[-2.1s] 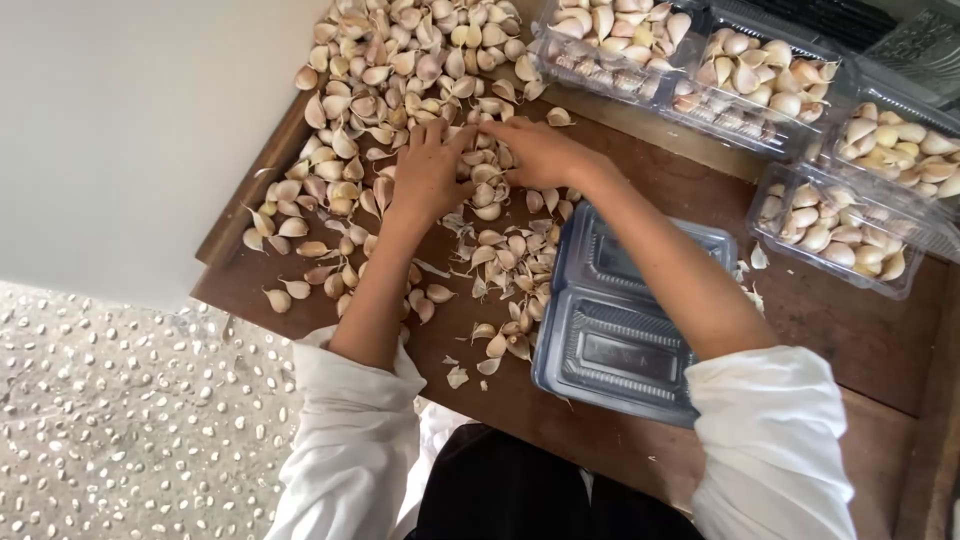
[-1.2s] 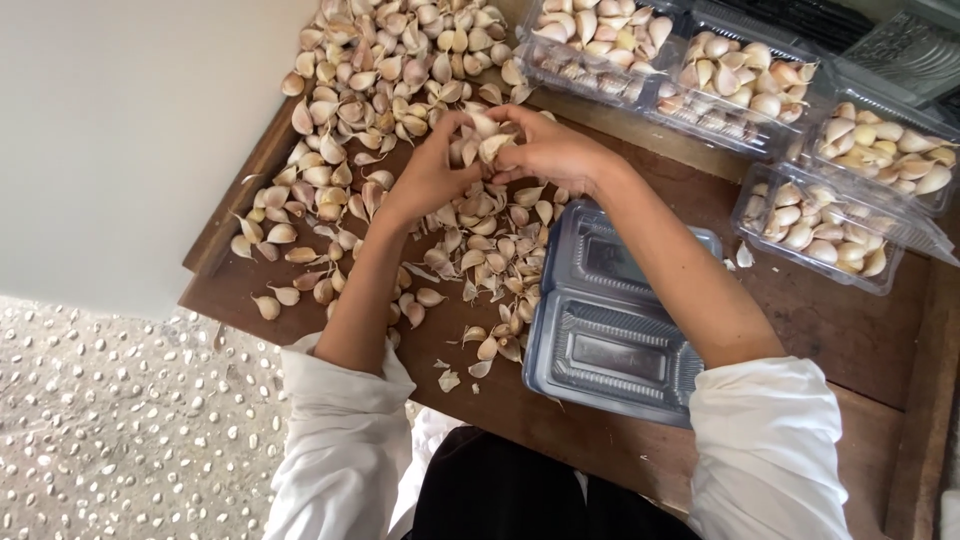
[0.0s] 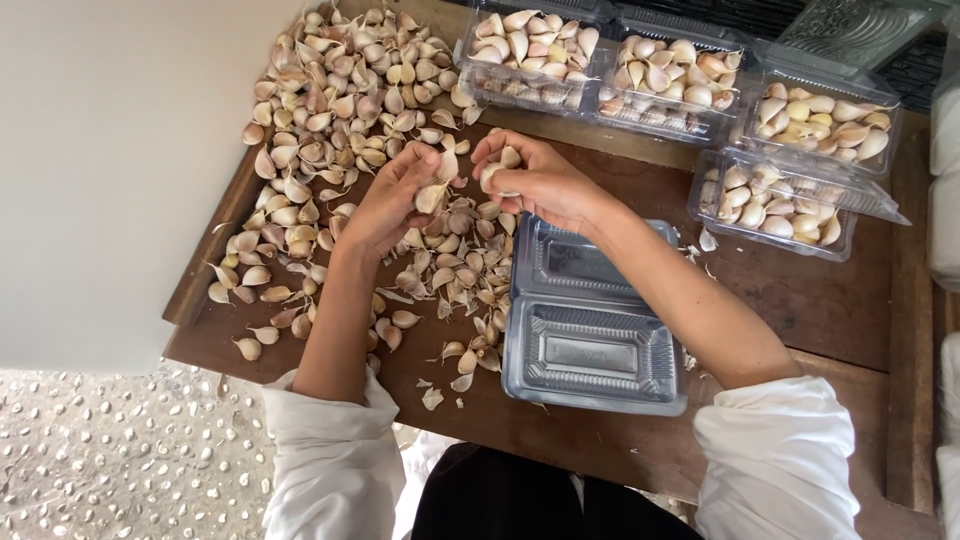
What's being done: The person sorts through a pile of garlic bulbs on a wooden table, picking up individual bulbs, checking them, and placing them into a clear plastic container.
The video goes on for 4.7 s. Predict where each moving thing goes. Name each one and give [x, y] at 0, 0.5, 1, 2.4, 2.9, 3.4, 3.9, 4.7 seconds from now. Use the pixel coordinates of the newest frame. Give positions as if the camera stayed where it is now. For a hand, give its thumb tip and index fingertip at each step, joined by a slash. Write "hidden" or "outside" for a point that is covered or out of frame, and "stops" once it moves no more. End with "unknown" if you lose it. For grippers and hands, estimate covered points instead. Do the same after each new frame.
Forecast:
handful of garlic cloves: [435, 183] [416, 177] [440, 199] [450, 204] [458, 219] [475, 235] [567, 304] [580, 301]
handful of garlic cloves: [498, 170] [554, 198] [559, 229] [510, 246] [515, 212] [564, 229] [678, 299] [676, 306]
left hand: [434, 158]/[434, 166] [413, 148]/[436, 155] [428, 149]/[441, 164] [458, 169]/[465, 191] [482, 197]/[497, 192] [493, 206]/[514, 214] [574, 296]/[608, 299] [585, 265]/[604, 310]
right hand: [491, 189]/[473, 161] [533, 184]/[520, 177] [531, 227]/[520, 218] [480, 237]/[462, 242] [497, 194]/[486, 177] [556, 190]/[525, 204] [662, 302]/[646, 275] [662, 318]/[629, 283]

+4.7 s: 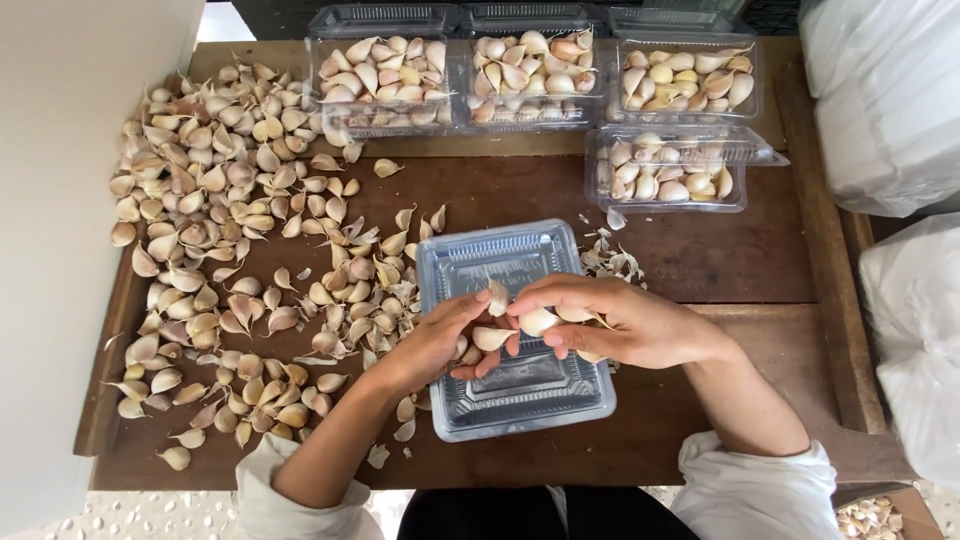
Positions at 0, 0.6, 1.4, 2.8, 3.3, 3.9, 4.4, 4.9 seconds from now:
handful of garlic cloves: [487, 327] [498, 335] [518, 361] [514, 358] [502, 368] [519, 362] [501, 376] [511, 372]
handful of garlic cloves: [561, 322] [566, 346] [576, 359] [559, 359] [546, 372] [547, 382] [552, 382] [556, 374]
left hand: [482, 290]/[515, 328] [521, 348]/[528, 319] [526, 369]/[515, 371] [517, 367]/[527, 351] [503, 367]/[519, 356] [517, 364]/[530, 353] [516, 376]/[505, 371] [516, 370]/[512, 355]
right hand: [552, 337]/[510, 311] [571, 361]/[544, 360] [594, 406]/[595, 398] [580, 369]/[578, 357] [555, 383]/[568, 369] [547, 397]/[563, 375] [562, 366]/[574, 360] [578, 373]/[554, 367]

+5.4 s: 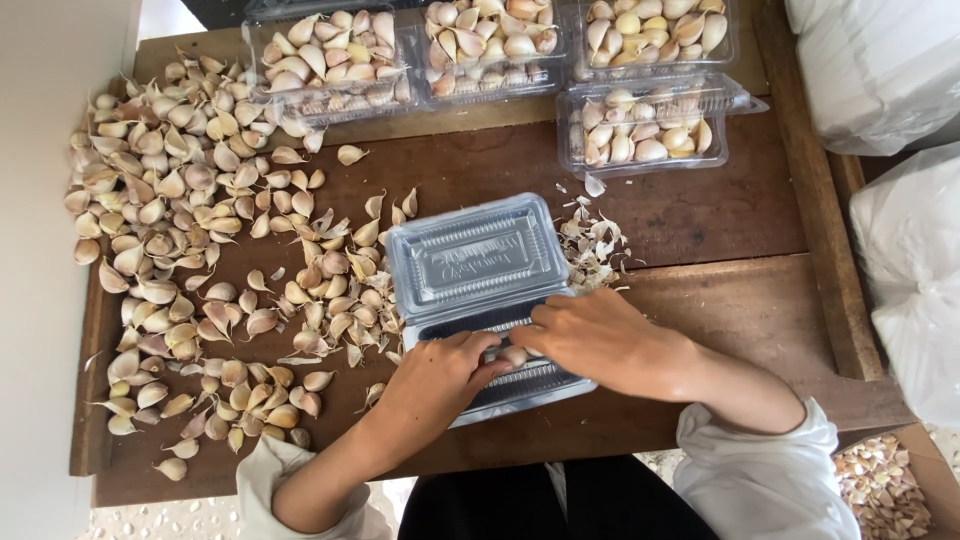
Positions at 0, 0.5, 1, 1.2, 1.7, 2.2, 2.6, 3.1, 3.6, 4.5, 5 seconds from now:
handful of garlic cloves: [498, 355] [502, 359] [498, 347] [503, 349] [507, 350] [510, 335] [504, 350] [512, 344] [514, 358] [498, 339] [481, 348]
handful of garlic cloves: [538, 347] [535, 350] [531, 344] [531, 330] [546, 338] [547, 327] [555, 316] [552, 321] [545, 313] [539, 327] [530, 334]
left hand: [514, 368]/[498, 348] [518, 376]/[526, 337] [508, 357]/[497, 333] [514, 365]/[502, 346] [515, 369]/[509, 350] [523, 345]/[513, 344] [517, 355]/[526, 315] [518, 358]/[515, 333] [520, 368]/[520, 350] [509, 343]/[508, 330] [482, 371]/[502, 347]
right hand: [564, 338]/[537, 341] [580, 351]/[547, 337] [571, 353]/[558, 363] [550, 337]/[552, 332] [576, 336]/[562, 332] [562, 332]/[571, 330] [522, 260]/[503, 297] [522, 289]/[503, 311] [568, 333]/[502, 317] [550, 316]/[536, 311] [545, 345]/[525, 337]

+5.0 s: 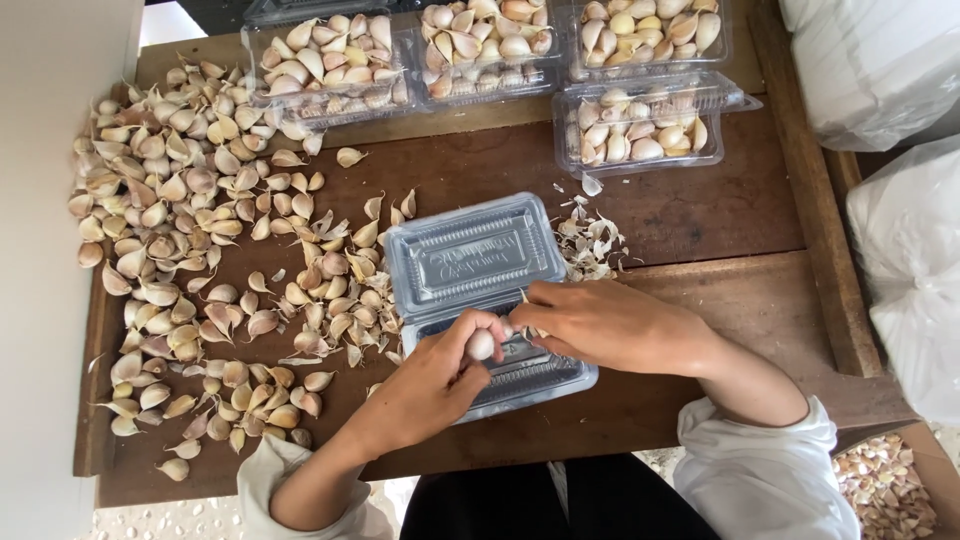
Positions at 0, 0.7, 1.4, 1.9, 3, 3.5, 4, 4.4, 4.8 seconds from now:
handful of garlic cloves: [482, 345] [494, 358] [498, 360] [496, 372] [498, 337] stops
left hand: [483, 367]/[502, 344] [505, 380]/[504, 358] [503, 372]/[507, 363] [500, 383]/[486, 392] [511, 357]/[503, 320] [521, 362]/[508, 326] [523, 358]/[512, 317] [524, 358]/[511, 318] [524, 357]/[512, 307]
right hand: [545, 343]/[525, 334] [545, 348]/[543, 338] [571, 364]/[562, 356] [551, 351]/[540, 332] [556, 346]/[552, 331] [543, 363]/[537, 342] [538, 362]/[529, 337] stops

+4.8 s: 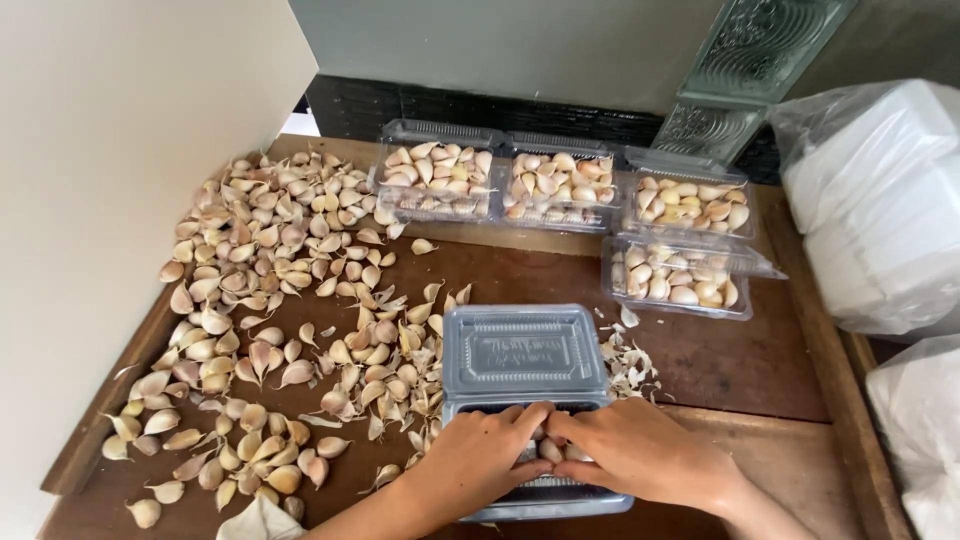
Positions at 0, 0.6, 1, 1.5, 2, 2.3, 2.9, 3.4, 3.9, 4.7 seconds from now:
handful of garlic cloves: [530, 447] [531, 447] [529, 445] [528, 439] [514, 431] [506, 420] [500, 432] [488, 427] [511, 426] [517, 421]
left hand: [551, 468]/[546, 411] [553, 471]/[548, 416] [547, 468]/[546, 417] [554, 458]/[538, 434] [549, 412]/[551, 448] [529, 385]/[540, 409] [486, 446]/[536, 427] [482, 439]/[535, 411] [533, 408]/[550, 390] [524, 431]/[527, 419]
right hand: [559, 472]/[563, 451] [557, 475]/[558, 449] [555, 470]/[557, 446] [555, 469]/[558, 446] [557, 468]/[559, 444] [589, 475]/[563, 475] [598, 445]/[551, 444] [562, 456]/[548, 433] [574, 460]/[574, 465] [569, 464]/[562, 458]

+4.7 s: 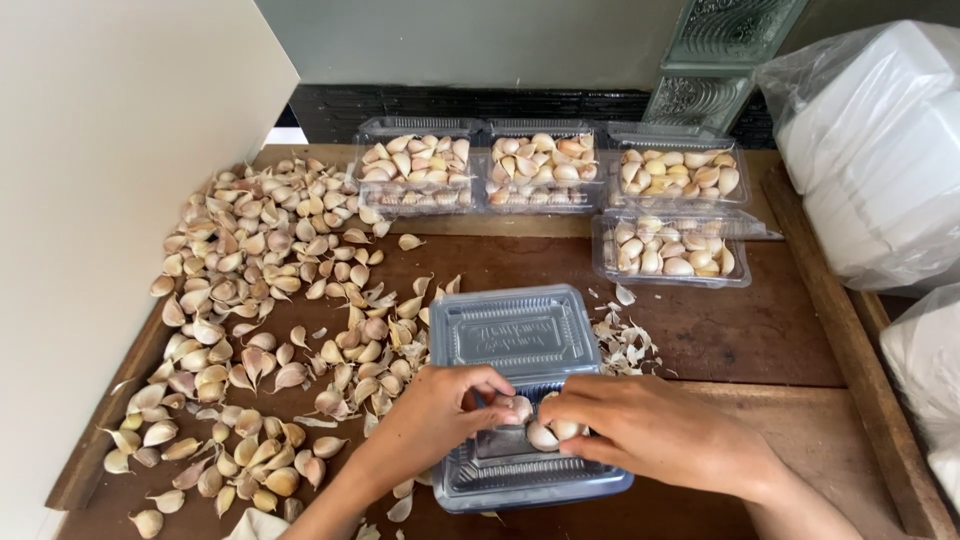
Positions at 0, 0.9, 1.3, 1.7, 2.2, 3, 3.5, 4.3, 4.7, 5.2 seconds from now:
handful of garlic cloves: [507, 408] [500, 435] [485, 413] [496, 425] [500, 428] [511, 438] [512, 444] [512, 426] stops
left hand: [514, 417]/[517, 406] [522, 440]/[522, 442] [475, 398]/[509, 389] [511, 430]/[524, 423] [491, 461]/[511, 450] [522, 431]/[520, 438] [514, 441]/[533, 443] [359, 356]/[371, 320] [359, 368]/[373, 323] [378, 364]/[369, 324]
right hand: [560, 447]/[553, 442] [547, 423]/[546, 426] [548, 419]/[538, 404] [551, 418]/[545, 400] [552, 429]/[544, 409] [552, 442]/[553, 441] [549, 447]/[543, 440] [445, 382]/[442, 374] [391, 354]/[367, 345] [401, 351]/[381, 337]

